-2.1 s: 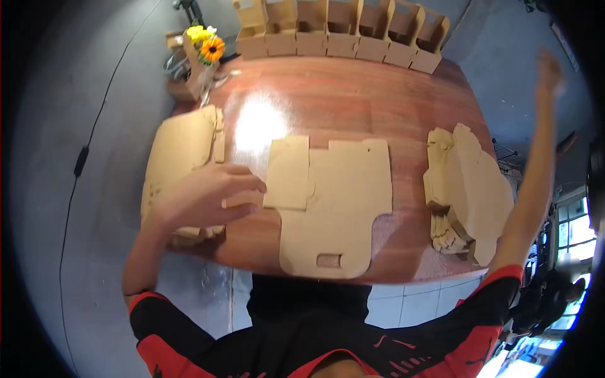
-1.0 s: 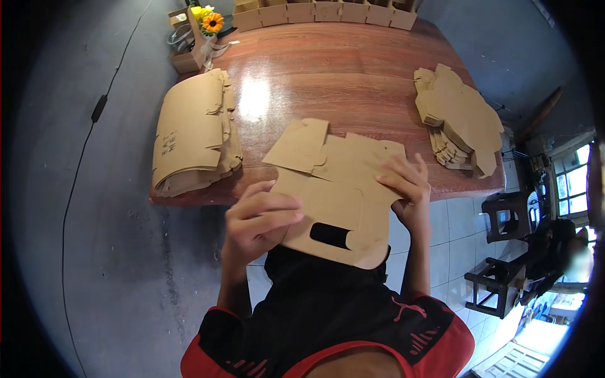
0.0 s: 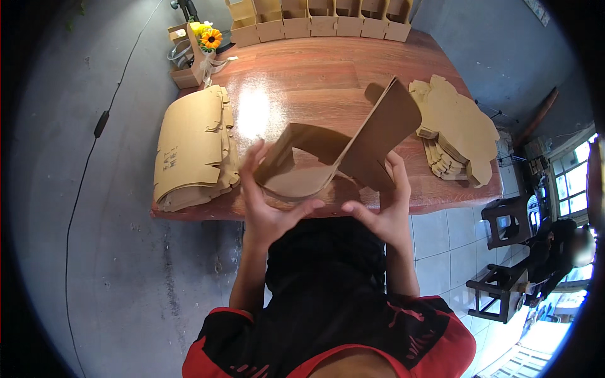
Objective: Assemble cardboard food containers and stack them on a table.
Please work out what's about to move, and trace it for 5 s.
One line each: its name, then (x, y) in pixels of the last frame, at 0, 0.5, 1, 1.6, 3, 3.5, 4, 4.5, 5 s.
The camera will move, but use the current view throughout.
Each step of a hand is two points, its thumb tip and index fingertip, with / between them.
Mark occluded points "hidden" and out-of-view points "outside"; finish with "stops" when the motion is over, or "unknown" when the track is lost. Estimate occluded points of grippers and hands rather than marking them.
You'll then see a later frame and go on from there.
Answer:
brown cardboard carrier box with handle: (336, 156) (327, 173) (322, 150) (312, 163) (320, 163) (322, 160) (319, 164) (323, 172) (322, 161)
left hand: (321, 204)/(259, 149) (312, 219)/(257, 145) (320, 221)/(254, 142) (296, 199)/(274, 155) (279, 177)/(247, 155) (337, 192)/(322, 162) (313, 149)/(279, 126) (288, 194)/(276, 178) (250, 165)/(261, 152)
right hand: (345, 202)/(378, 150) (357, 210)/(376, 161) (320, 216)/(360, 172) (336, 193)/(345, 165) (301, 175)/(306, 145) (314, 130)/(320, 107) (313, 130)/(319, 105) (350, 196)/(357, 170) (369, 203)/(401, 157)

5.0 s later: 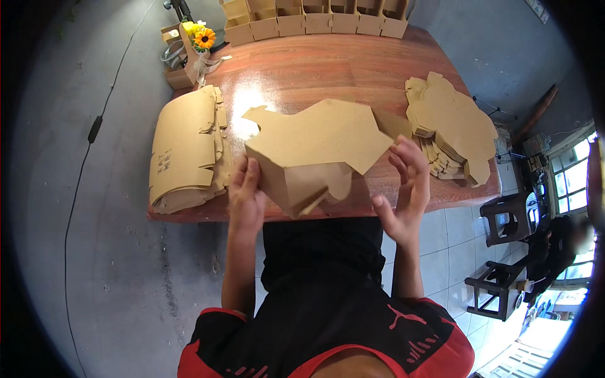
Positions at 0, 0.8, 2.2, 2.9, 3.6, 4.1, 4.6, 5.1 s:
brown cardboard carrier box with handle: (320, 153) (290, 123) (288, 165) (286, 169) (260, 179) (294, 152) (321, 137) (310, 130)
left hand: (247, 158)/(258, 146) (309, 202)/(324, 186) (251, 153)/(249, 110) (222, 166)/(211, 164) (236, 201)/(230, 148) (271, 182)/(267, 160) (288, 185)/(285, 176) (284, 175)/(290, 149)
right hand: (368, 195)/(400, 147) (351, 175)/(362, 144) (361, 196)/(353, 160) (373, 181)/(367, 150) (317, 214)/(300, 191) (332, 196)/(318, 178) (348, 194)/(343, 184) (330, 182)/(314, 166)

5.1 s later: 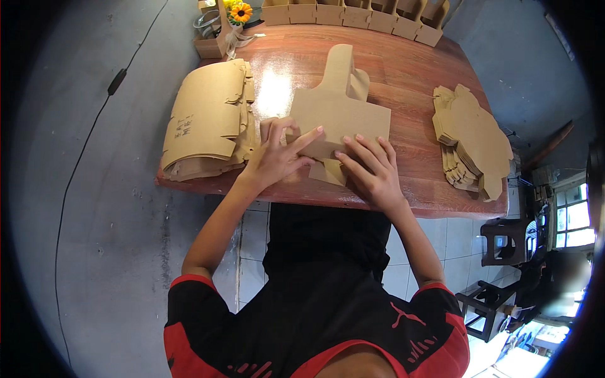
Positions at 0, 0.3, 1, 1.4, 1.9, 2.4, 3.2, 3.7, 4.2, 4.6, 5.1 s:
brown cardboard carrier box with handle: (340, 118) (345, 114) (349, 111) (344, 108) (346, 110) (346, 110) (349, 103) (347, 101) (351, 100) (350, 97) (351, 91)
left hand: (306, 158)/(318, 133) (315, 149)/(329, 117) (321, 146)/(336, 115) (317, 138)/(331, 115) (314, 134)/(328, 113) (323, 167)/(322, 143) (329, 148)/(323, 138) (326, 147)/(338, 126) (336, 132)/(345, 109) (334, 128)/(343, 104) (335, 122)/(337, 111)
right hand: (351, 173)/(339, 154) (350, 159)/(339, 144) (332, 149)/(335, 143) (342, 146)/(342, 136) (369, 158)/(373, 143) (357, 171)/(367, 147) (355, 151)/(369, 146) (353, 144)/(369, 141) (380, 144)/(380, 130) (385, 144)/(387, 135) (376, 140)/(386, 122)

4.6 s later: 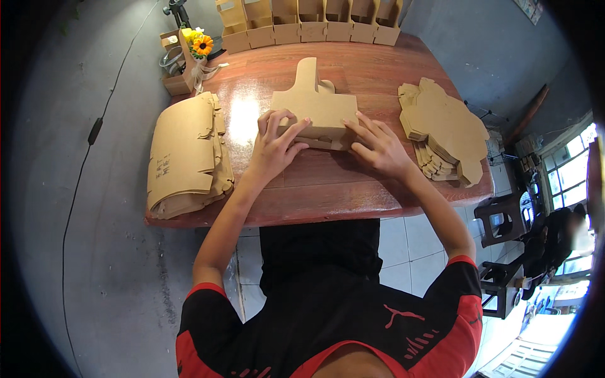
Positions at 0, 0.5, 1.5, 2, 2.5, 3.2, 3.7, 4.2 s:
brown cardboard carrier box with handle: (314, 113) (314, 107) (317, 107) (321, 104) (310, 124) (338, 106) (366, 43) (442, 37)
left hand: (304, 146)/(308, 122) (304, 140)/(304, 129) (297, 131)/(283, 107) (314, 155)/(308, 129) (295, 153)/(279, 105) (309, 131)/(315, 121) (314, 182)/(306, 150) (312, 198)/(308, 169)
right hand: (356, 152)/(356, 144) (346, 150)/(352, 131) (341, 157)/(344, 121) (324, 162)/(343, 121) (356, 130)/(344, 105) (315, 161)/(337, 129) (362, 97)/(392, 71) (429, 55)/(454, 50)

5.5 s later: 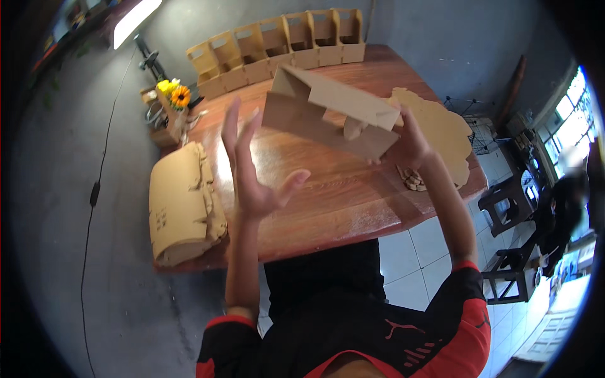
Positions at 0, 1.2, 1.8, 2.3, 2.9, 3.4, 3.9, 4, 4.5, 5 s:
brown cardboard carrier box with handle: (329, 113) (299, 186) (281, 176) (283, 174) (283, 173) (286, 177) (291, 164) (291, 164) (287, 167) (289, 127)
left hand: (306, 170)/(261, 116) (277, 186)/(269, 164) (269, 183)/(252, 178) (272, 176)/(249, 159) (271, 176)/(246, 165) (281, 202)/(250, 183) (284, 201)/(269, 177) (283, 199)/(268, 177) (284, 206)/(264, 182) (286, 192)/(270, 169)
right hand: (396, 98)/(363, 115) (348, 189)/(333, 157) (319, 178)/(320, 151) (313, 185)/(317, 154) (336, 185)/(343, 180) (342, 193)/(360, 133) (317, 227)/(310, 207) (319, 228)/(316, 205) (317, 222)/(325, 181) (300, 171)/(317, 153)

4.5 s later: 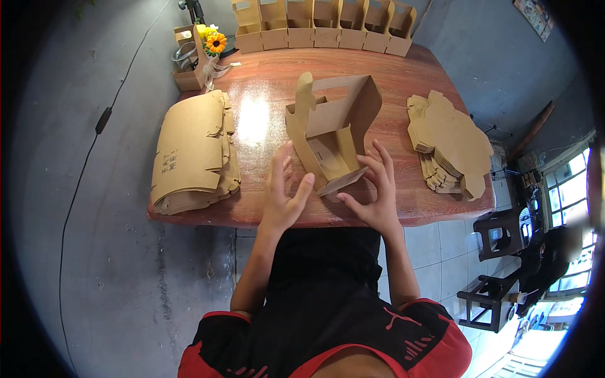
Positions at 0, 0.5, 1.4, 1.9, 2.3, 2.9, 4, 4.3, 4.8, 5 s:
brown cardboard carrier box with handle: (331, 132) (336, 94) (437, 53) (431, 45) (423, 39) (420, 35) (422, 36) (422, 36) (422, 36) hidden
left hand: (309, 172)/(293, 144) (313, 160)/(301, 132) (304, 182)/(297, 161) (289, 187)/(283, 175) (288, 182)/(285, 172) (293, 183)/(287, 173) (287, 178)/(286, 168) (300, 170)/(298, 161) (306, 171)/(306, 165) (302, 170)/(303, 163)
right hand: (338, 196)/(357, 157) (329, 143)/(349, 129) (415, 73)/(431, 74) (423, 70)/(433, 61) (417, 63)/(422, 52) (408, 57)/(421, 40) (451, 102)/(464, 86) (421, 110)/(422, 91) unknown

